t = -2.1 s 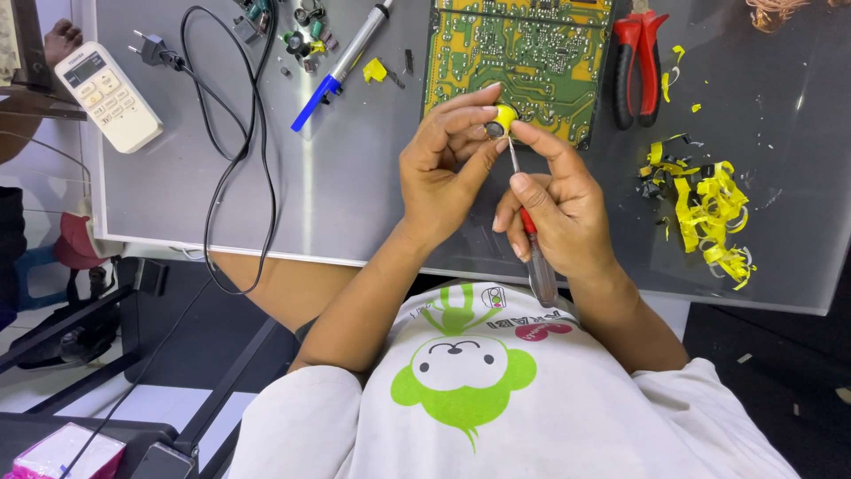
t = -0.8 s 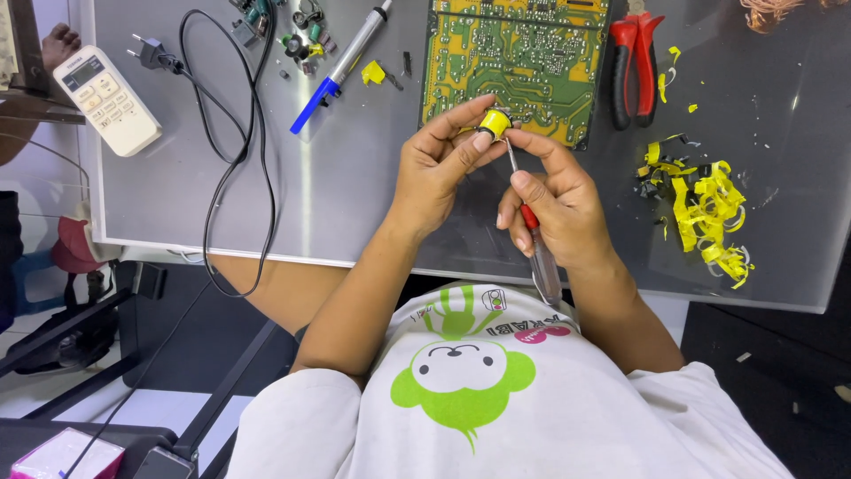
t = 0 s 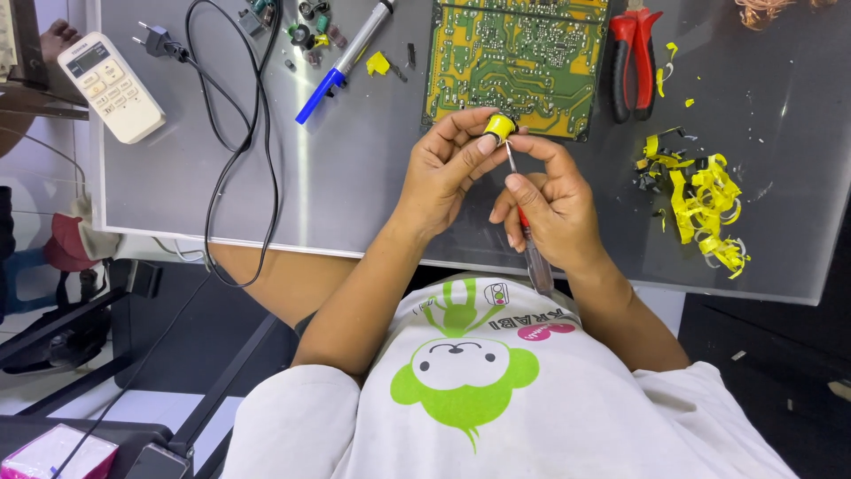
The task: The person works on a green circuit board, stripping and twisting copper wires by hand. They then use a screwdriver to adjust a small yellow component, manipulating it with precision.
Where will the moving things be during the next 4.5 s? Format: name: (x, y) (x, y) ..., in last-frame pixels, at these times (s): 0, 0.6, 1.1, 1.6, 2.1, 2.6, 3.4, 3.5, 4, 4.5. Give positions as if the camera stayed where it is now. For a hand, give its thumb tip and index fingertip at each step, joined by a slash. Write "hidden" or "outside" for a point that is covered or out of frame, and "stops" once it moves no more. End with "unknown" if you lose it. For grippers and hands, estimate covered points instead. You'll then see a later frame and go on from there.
small yellow-taped coil component: (500, 128) (505, 126) (506, 109) (511, 122) (504, 129) (508, 118) (517, 41) (515, 30) (514, 17) (515, 19)
screwdriver with red and clear handle: (525, 221) (533, 221) (535, 210) (538, 204) (532, 209) (534, 196) (550, 125) (548, 113) (547, 92) (548, 92)
left hand: (490, 141)/(493, 110) (498, 140)/(494, 121) (491, 119)/(502, 102) (494, 123)/(512, 111) (486, 124)/(509, 109) (494, 114)/(507, 105) (513, 27)/(522, 26) (514, 16)/(521, 13) (509, 9)/(517, 4) (509, 7)/outside
right hand: (514, 177)/(511, 142) (521, 179)/(517, 132) (529, 170)/(525, 115) (531, 160)/(531, 108) (524, 165)/(529, 113) (522, 153)/(523, 105) (533, 70)/(523, 35) (532, 59)/(523, 25) (537, 39)/(525, 9) (538, 44)/(524, 15)

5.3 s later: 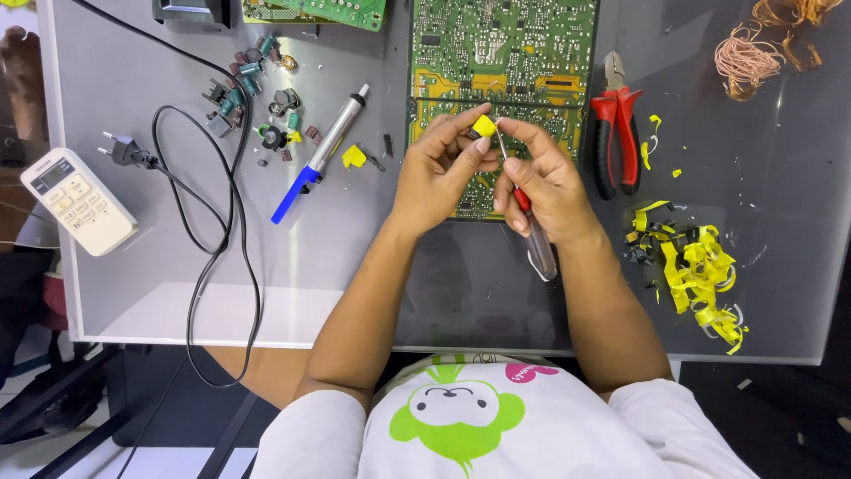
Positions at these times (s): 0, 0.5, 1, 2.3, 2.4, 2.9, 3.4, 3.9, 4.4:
small yellow-taped coil component: (484, 128) (489, 137) (490, 148) (497, 153) stops
screwdriver with red and clear handle: (524, 204) (535, 213) (542, 221) (541, 226) stops
left hand: (483, 143)/(484, 104) (483, 147)/(491, 123) (485, 153)/(497, 129) (490, 142)/(499, 142) (490, 142)/(496, 143) (494, 139)/(494, 147) (497, 143)/(502, 143) (495, 151)/(508, 128) (497, 163)/(507, 134)
right hand: (509, 162)/(499, 123) (513, 182)/(509, 130) (521, 195)/(510, 152) (520, 195)/(508, 151) (518, 197)/(508, 153) (515, 198)/(506, 154) (521, 195)/(509, 159) (532, 195)/(529, 141) (523, 201)/(521, 158)

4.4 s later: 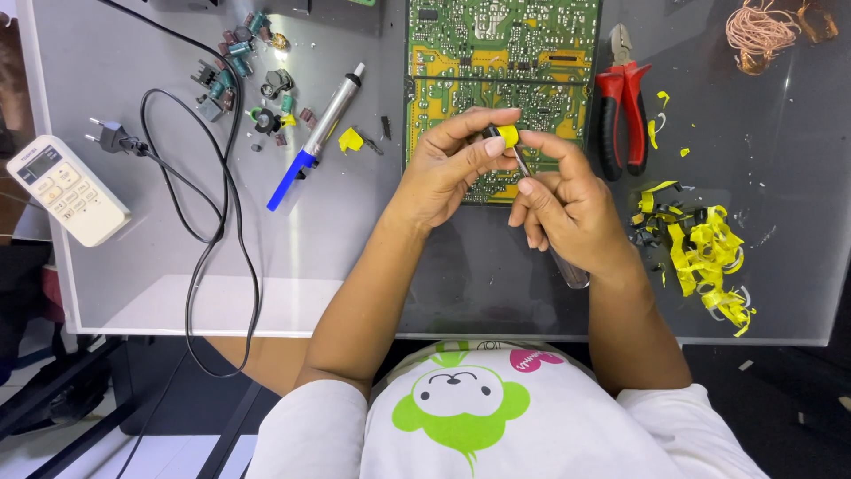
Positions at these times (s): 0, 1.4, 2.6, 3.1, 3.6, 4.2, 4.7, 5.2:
small yellow-taped coil component: (504, 136) (516, 127) (521, 139) (517, 140) (517, 141) (517, 142) (521, 142) (525, 147)
screwdriver with red and clear handle: (547, 214) (543, 218) (564, 213) (558, 219) (556, 224) (558, 222) stops
left hand: (499, 143)/(509, 113) (508, 148)/(505, 114) (516, 155)/(518, 101) (515, 153)/(521, 116) (512, 155)/(521, 118) (512, 155)/(522, 119) (518, 157)/(524, 115) (523, 161)/(529, 123)
right hand: (526, 183)/(524, 137) (531, 178)/(535, 117) (541, 186)/(530, 136) (537, 187)/(530, 136) (537, 189)/(526, 141) (542, 183)/(527, 146) (545, 178)/(530, 143) (548, 174)/(535, 146)

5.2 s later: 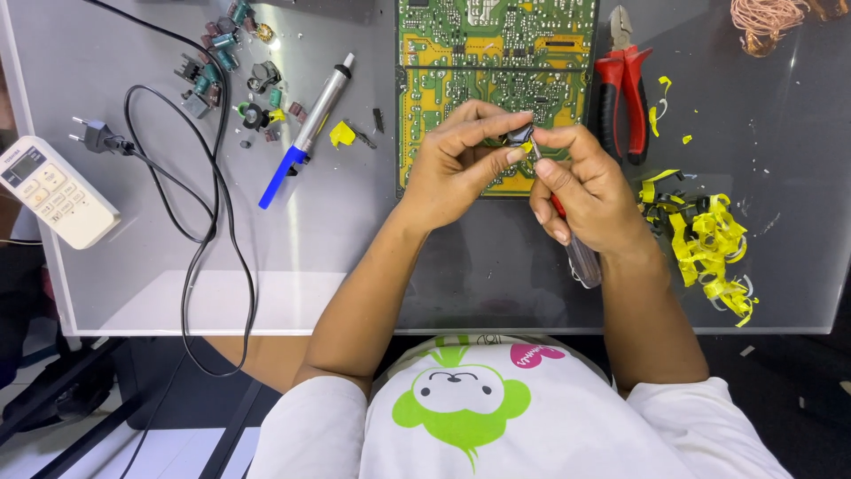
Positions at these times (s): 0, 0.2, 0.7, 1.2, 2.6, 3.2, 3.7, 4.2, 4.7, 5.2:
screwdriver with red and clear handle: (560, 210) (561, 214) (563, 226) (573, 223) (557, 221) (559, 223) (547, 218) (553, 220) stops
left hand: (519, 153)/(524, 112) (512, 144)/(514, 101) (514, 151)/(516, 111) (513, 150)/(514, 110) (513, 144)/(513, 118) (513, 143)/(511, 123) (516, 136)/(511, 113) (498, 127)/(512, 114) stops
right hand: (545, 165)/(531, 135) (547, 168)/(531, 132) (543, 182)/(535, 131) (550, 178)/(530, 132) (537, 187)/(529, 142) (538, 187)/(527, 148) (541, 167)/(530, 134) (541, 170)/(532, 121) (539, 176)/(534, 128) (539, 178)/(535, 130)

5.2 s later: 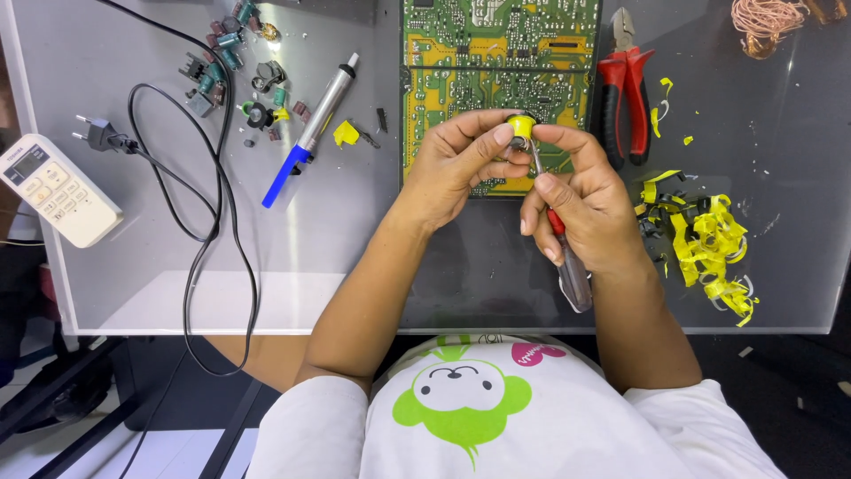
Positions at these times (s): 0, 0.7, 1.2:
left hand: (507, 131)/(520, 115) (523, 144)/(502, 89) (521, 144)/(521, 106)
right hand: (542, 178)/(538, 131) (563, 154)/(549, 112) (550, 163)/(532, 126)

